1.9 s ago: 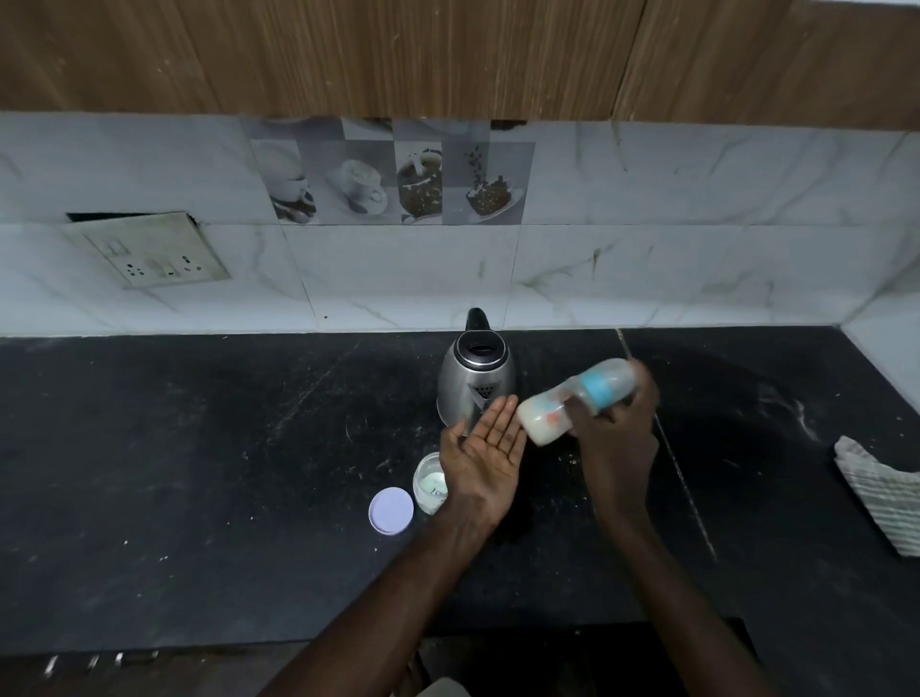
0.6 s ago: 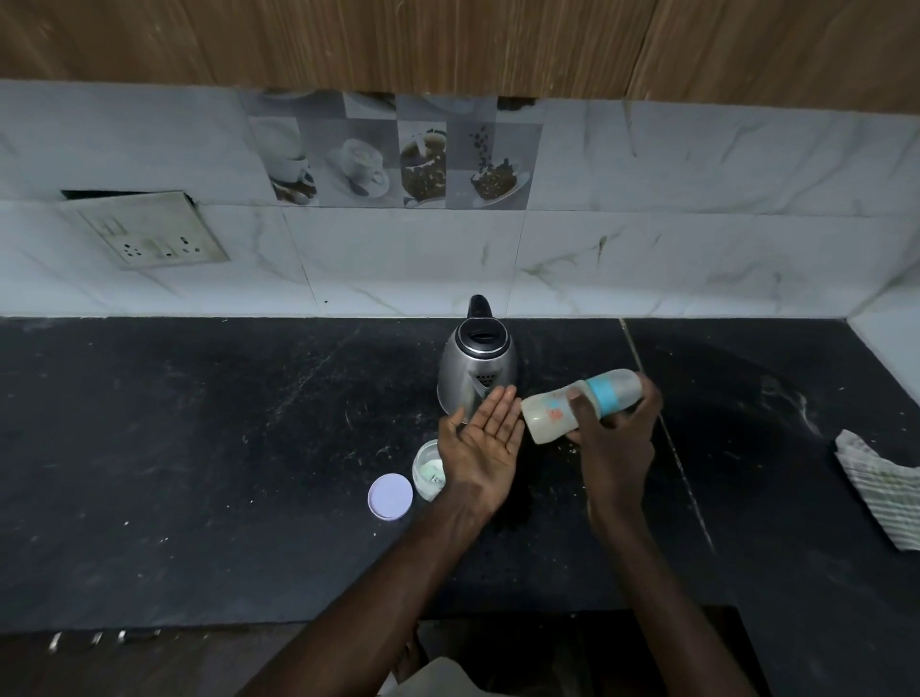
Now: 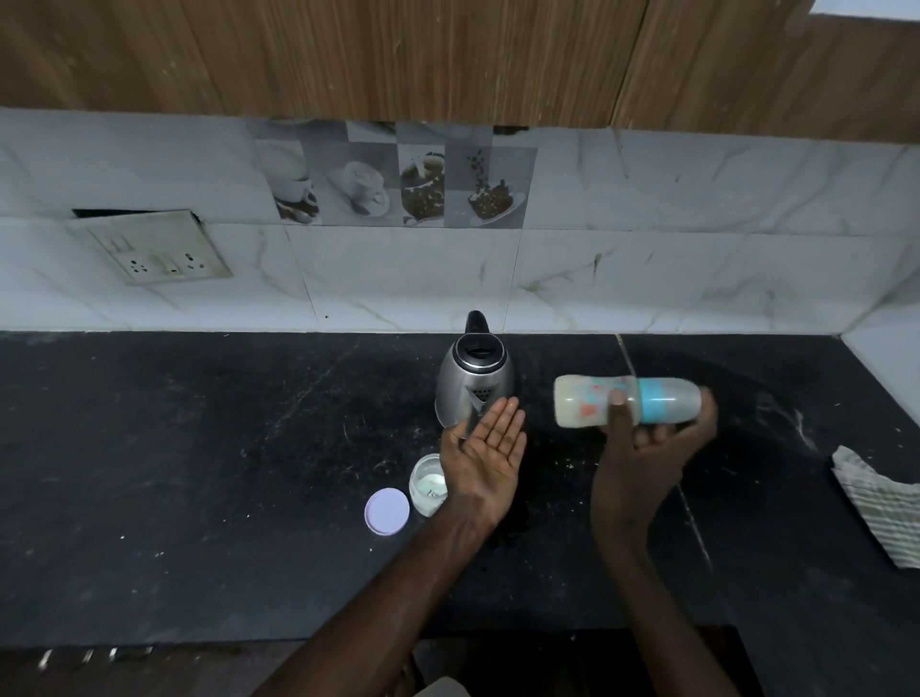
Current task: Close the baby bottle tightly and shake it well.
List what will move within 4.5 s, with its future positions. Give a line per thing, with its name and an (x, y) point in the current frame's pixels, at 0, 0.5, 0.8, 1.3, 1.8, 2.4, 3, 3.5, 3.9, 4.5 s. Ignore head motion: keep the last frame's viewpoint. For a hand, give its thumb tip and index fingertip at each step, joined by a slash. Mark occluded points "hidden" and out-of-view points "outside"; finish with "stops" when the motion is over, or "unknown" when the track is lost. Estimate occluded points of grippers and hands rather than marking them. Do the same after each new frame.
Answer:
baby bottle with blue collar: (627, 401) (582, 413) (593, 409) (587, 404) (577, 410) (519, 431) (571, 411) (576, 420) (541, 426) (541, 428)
right hand: (604, 399)/(683, 382) (572, 407)/(635, 380) (573, 404)/(636, 376) (570, 399)/(631, 377) (568, 400)/(619, 384) (526, 409)/(563, 376) (566, 397)/(615, 379) (566, 410)/(617, 387) (542, 407)/(581, 382) (537, 415)/(586, 380)

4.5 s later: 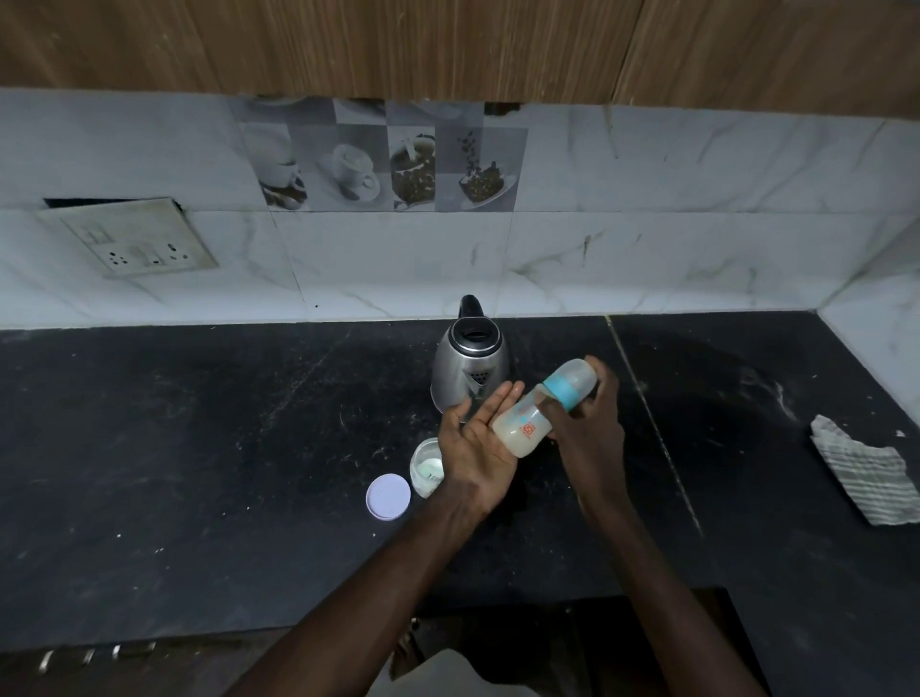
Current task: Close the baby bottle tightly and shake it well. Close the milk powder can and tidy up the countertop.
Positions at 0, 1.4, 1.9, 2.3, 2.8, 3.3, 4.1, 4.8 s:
baby bottle with blue collar: (545, 407) (560, 441) (545, 442) (542, 447) stops
clear milk powder jar: (427, 469) (427, 469) (427, 469) (427, 469) (427, 469) (427, 469) (436, 454) (437, 491)
round lavender lid: (388, 496) (388, 496) (388, 496) (388, 496) (388, 496) (394, 493) (441, 431) (441, 476)
left hand: (478, 401)/(511, 395) (539, 474)/(522, 446) (530, 480)/(518, 451) (528, 482)/(515, 454) (458, 486)/(447, 438) (413, 519)/(391, 483) (465, 450)/(428, 421) (470, 502)/(410, 450)
right hand: (540, 394)/(586, 358) (543, 464)/(526, 427) (533, 470)/(518, 434) (531, 475)/(518, 437) (540, 466)/(525, 419) (519, 450)/(503, 423) (436, 444)/(435, 405) (461, 496)/(426, 454)

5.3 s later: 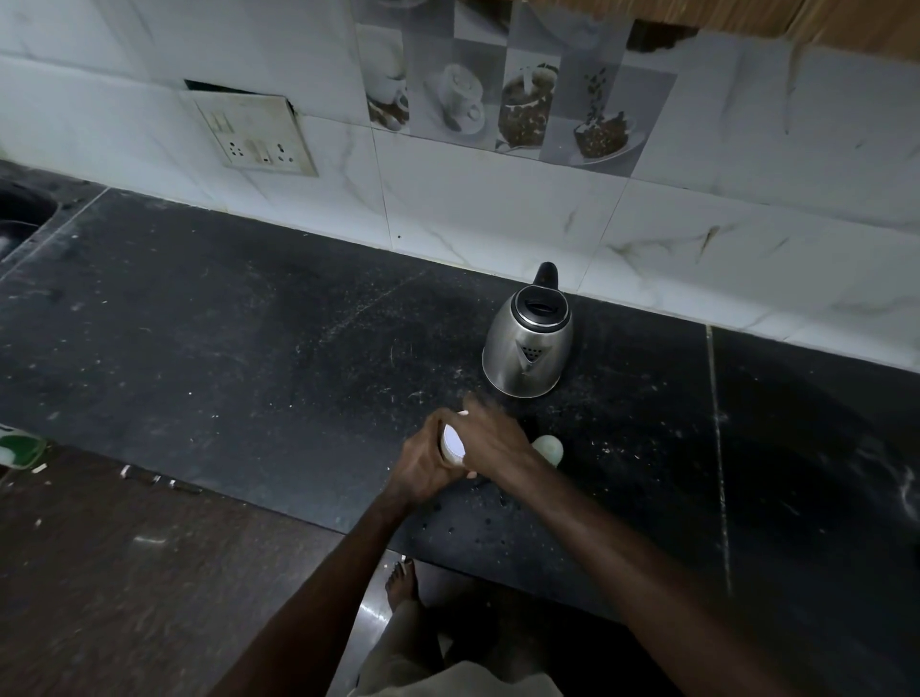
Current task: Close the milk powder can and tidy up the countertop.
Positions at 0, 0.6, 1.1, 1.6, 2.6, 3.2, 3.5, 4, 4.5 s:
baby bottle with blue collar: (546, 453) (546, 453) (546, 453) (547, 446) (548, 436) (541, 398) stops
clear milk powder jar: (457, 451) (467, 454) (459, 449) (479, 408) (481, 399) (486, 402) stops
round lavender lid: (457, 443) (467, 441) (461, 438) (480, 393) (483, 385) (488, 387) stops
left hand: (477, 473)/(451, 417) (482, 477)/(457, 417) (480, 467)/(455, 416) (496, 431)/(461, 378) (497, 421)/(468, 372) (499, 422)/(473, 372) (496, 426)/(476, 374) stops
right hand: (459, 454)/(446, 413) (460, 420)/(479, 405) (474, 439)/(473, 420) (523, 463)/(522, 424) (527, 457)/(553, 438) (519, 415)/(546, 404) (522, 416)/(545, 407) (520, 420)/(545, 402) (526, 437)/(548, 406)

